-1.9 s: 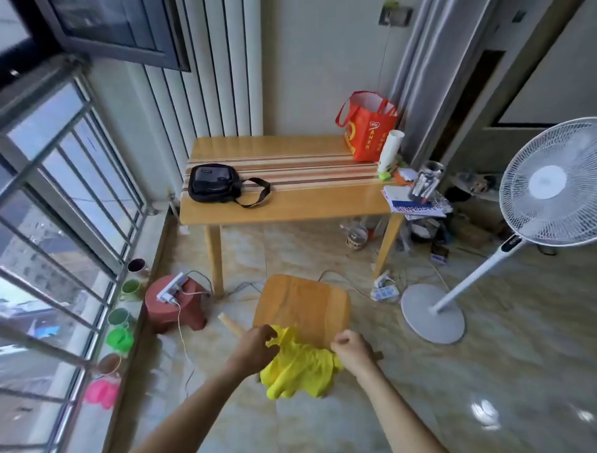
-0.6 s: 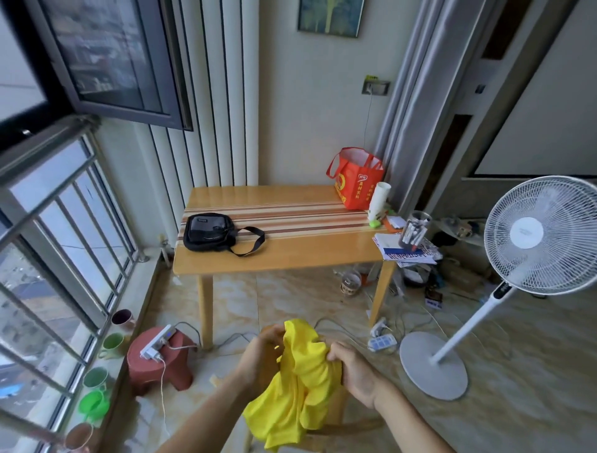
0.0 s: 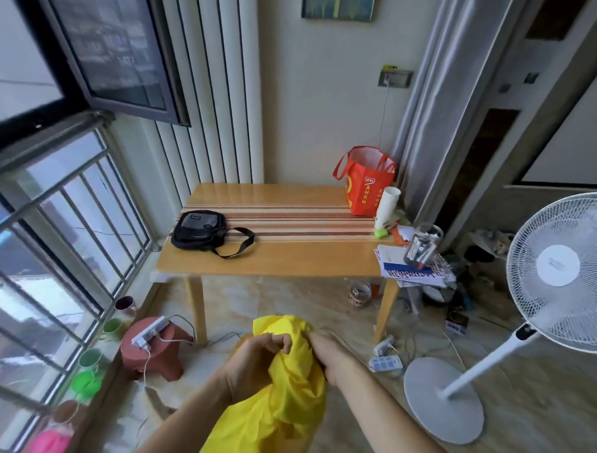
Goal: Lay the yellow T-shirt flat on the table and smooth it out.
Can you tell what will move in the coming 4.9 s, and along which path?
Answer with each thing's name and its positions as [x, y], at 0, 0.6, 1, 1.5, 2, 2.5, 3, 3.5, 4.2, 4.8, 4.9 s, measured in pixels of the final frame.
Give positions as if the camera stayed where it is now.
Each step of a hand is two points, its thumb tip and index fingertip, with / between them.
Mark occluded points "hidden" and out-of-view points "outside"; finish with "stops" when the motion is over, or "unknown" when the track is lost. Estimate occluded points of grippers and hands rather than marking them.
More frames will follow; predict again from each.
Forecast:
yellow polo T-shirt: [280, 397] [321, 271] [315, 249] [317, 231] [306, 214] [289, 244] [289, 242] [289, 243] [288, 231] [286, 240] [286, 240]
left hand: [282, 352]/[287, 353] [303, 254]/[302, 245] [307, 236]/[295, 226] [280, 229]/[280, 241] [277, 179]/[268, 173] [275, 242]/[272, 227] [263, 225]/[256, 224] [250, 216]/[254, 209] [254, 198]/[252, 197] [265, 242]/[261, 230] [263, 245]/[257, 231]
right hand: [291, 337]/[289, 344] [325, 267]/[319, 269] [325, 219]/[327, 224] [333, 203]/[333, 195] [326, 179]/[333, 177] [301, 233]/[304, 226] [313, 223]/[313, 223] [313, 214]/[313, 213] [315, 194]/[314, 195] [308, 240]/[308, 229] [310, 236]/[309, 225]

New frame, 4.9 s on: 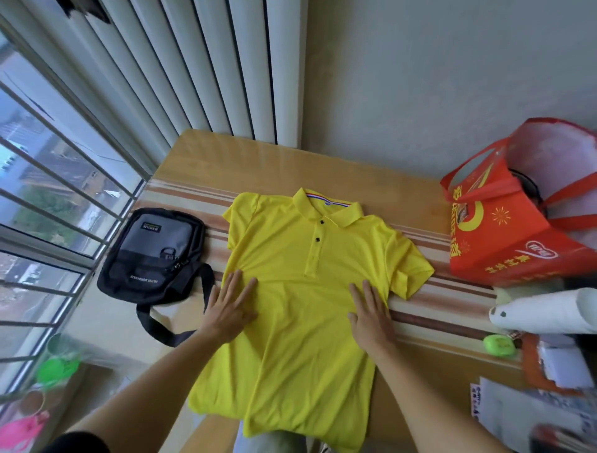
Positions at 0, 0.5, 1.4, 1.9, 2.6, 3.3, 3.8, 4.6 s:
yellow polo T-shirt: [300, 313] [303, 310] [305, 313] [306, 291] [306, 287] [307, 272] [307, 283] [308, 286]
left hand: [256, 314]/[253, 280] [209, 377]/[201, 339] [215, 367]/[220, 344] [267, 209]/[272, 183] [259, 194]/[259, 192] [265, 261]/[276, 233] [213, 318]/[218, 294] [235, 331]/[247, 304]
right hand: [349, 312]/[354, 284] [350, 381]/[365, 383] [374, 360]/[379, 354] [383, 228]/[377, 221] [385, 213]/[385, 210] [366, 255]/[366, 241] [369, 343]/[377, 334] [340, 349]/[348, 324]

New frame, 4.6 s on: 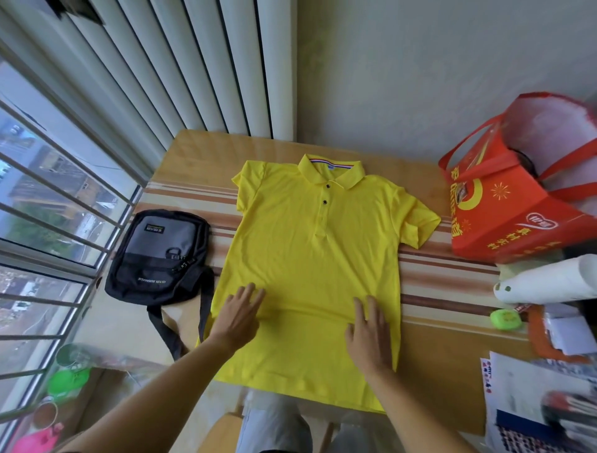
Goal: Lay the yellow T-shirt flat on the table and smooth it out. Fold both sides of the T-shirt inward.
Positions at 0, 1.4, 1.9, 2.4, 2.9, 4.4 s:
yellow polo T-shirt: [315, 276] [313, 273] [312, 258] [308, 258] [308, 252] [288, 238]
left hand: [247, 325]/[256, 298] [308, 365]/[353, 321] [302, 222]/[297, 206] [286, 228]/[287, 203] [281, 221]/[279, 197] [227, 187]/[216, 186]
right hand: [351, 334]/[357, 310] [409, 236]/[424, 237] [342, 218]/[346, 213] [353, 211]/[358, 207] [385, 200]/[390, 202] [261, 172]/[255, 170]

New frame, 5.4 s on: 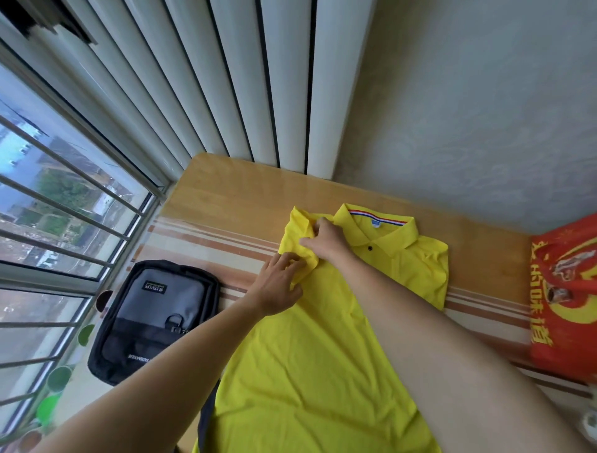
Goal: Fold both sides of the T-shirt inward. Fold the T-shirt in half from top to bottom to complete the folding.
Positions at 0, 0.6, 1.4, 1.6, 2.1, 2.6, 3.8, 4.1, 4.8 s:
yellow polo T-shirt: [322, 346] [336, 334] [342, 325] [342, 327] [346, 331] [344, 348] [351, 378] [351, 362] [369, 277]
left hand: [301, 286]/[302, 262] [290, 245]/[288, 224] [297, 222]/[298, 203] [281, 217]/[283, 214] [286, 237]/[276, 220] [298, 321]/[305, 292] [248, 402]/[250, 394] [259, 383]/[262, 384] [271, 210]/[274, 207]
right hand: [301, 237]/[314, 231] [417, 266]/[423, 258] [440, 260]/[435, 250] [446, 257]/[449, 257] [442, 272]/[453, 261] [403, 337]/[407, 314] [431, 444]/[437, 437] [439, 438]/[415, 416] [499, 272]/[489, 275]

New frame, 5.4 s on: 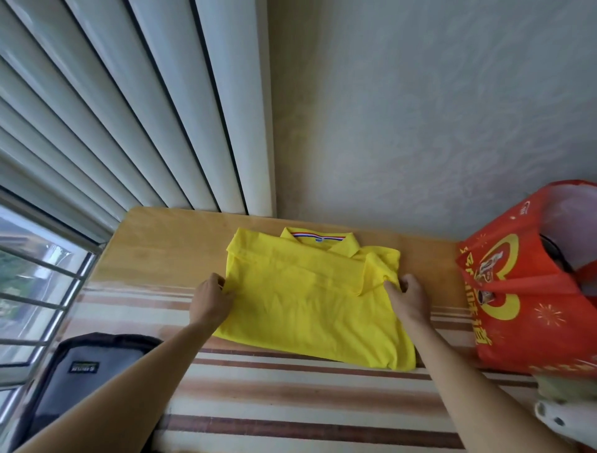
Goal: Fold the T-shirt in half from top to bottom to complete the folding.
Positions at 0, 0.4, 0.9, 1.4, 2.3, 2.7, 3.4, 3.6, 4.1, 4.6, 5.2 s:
yellow polo T-shirt: [312, 301] [312, 298] [314, 303] [315, 317] [310, 340] [311, 315] [313, 307] [313, 305] [312, 308] [313, 357] [318, 415]
left hand: [232, 291]/[224, 287] [223, 265]/[242, 238] [229, 250]/[233, 246] [223, 312]/[226, 311] [209, 301]/[209, 314] [231, 256]/[230, 256] [256, 290]/[258, 262] [253, 302]/[250, 274] [216, 352]/[211, 369] [197, 420]/[184, 429] outside/[194, 451]
right hand: [386, 283]/[394, 287] [374, 269]/[379, 268] [391, 266]/[393, 268] [383, 336]/[379, 332] [403, 316]/[394, 322] [394, 269]/[396, 279] [375, 292]/[379, 279] [376, 302]/[380, 282] [389, 354]/[400, 364] [408, 421]/[417, 422] [413, 451]/outside

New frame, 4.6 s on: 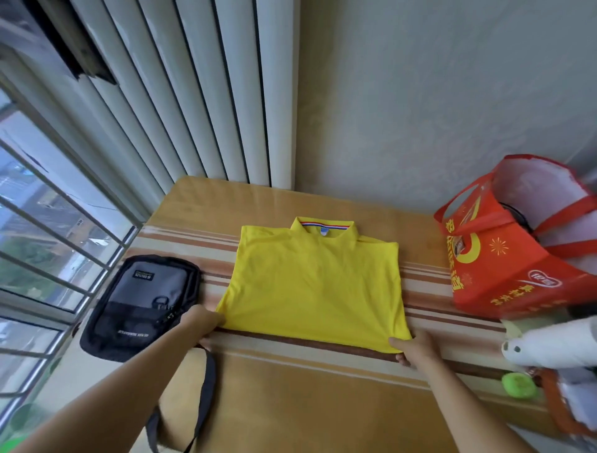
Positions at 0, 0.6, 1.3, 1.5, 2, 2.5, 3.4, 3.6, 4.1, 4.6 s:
yellow polo T-shirt: [315, 288] [316, 325] [319, 323] [316, 324] [315, 323] [319, 319] [309, 324] [301, 320] [292, 310] [280, 313]
left hand: [222, 322]/[211, 329] [225, 349]/[219, 340] [275, 277]/[277, 258] [290, 254]/[289, 246] [293, 248]/[290, 247] [300, 264]/[298, 262] [364, 337]/[361, 344] [379, 326]/[365, 334] [355, 286]/[348, 276] [286, 266]/[282, 269]
right hand: [391, 346]/[398, 347] [392, 362]/[403, 373] [380, 301]/[380, 291] [361, 265]/[362, 253] [349, 254]/[356, 258] [378, 270]/[388, 267] [371, 357]/[373, 346] [356, 362]/[358, 341] [327, 350]/[326, 337] [257, 355]/[260, 345]

